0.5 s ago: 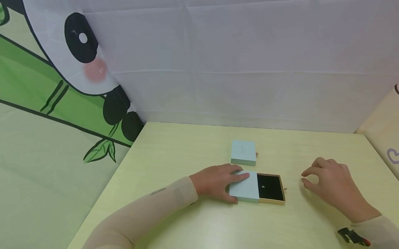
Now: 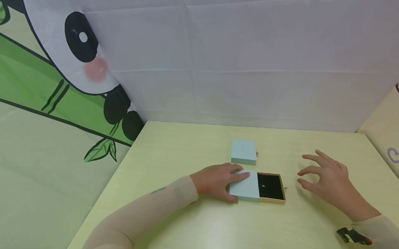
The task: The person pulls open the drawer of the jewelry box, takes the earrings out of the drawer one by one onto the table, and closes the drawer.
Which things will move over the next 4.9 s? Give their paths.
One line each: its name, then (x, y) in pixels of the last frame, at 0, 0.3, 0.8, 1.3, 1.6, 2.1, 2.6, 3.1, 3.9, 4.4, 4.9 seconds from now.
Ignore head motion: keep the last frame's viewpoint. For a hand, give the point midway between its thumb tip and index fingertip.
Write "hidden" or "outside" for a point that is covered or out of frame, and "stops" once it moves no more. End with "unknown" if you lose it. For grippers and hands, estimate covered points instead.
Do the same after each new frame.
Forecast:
right hand: (293, 180) (290, 181) (286, 180) (286, 176) (284, 176) (279, 183) (278, 183) (277, 179) (276, 182) (272, 185) (271, 186)

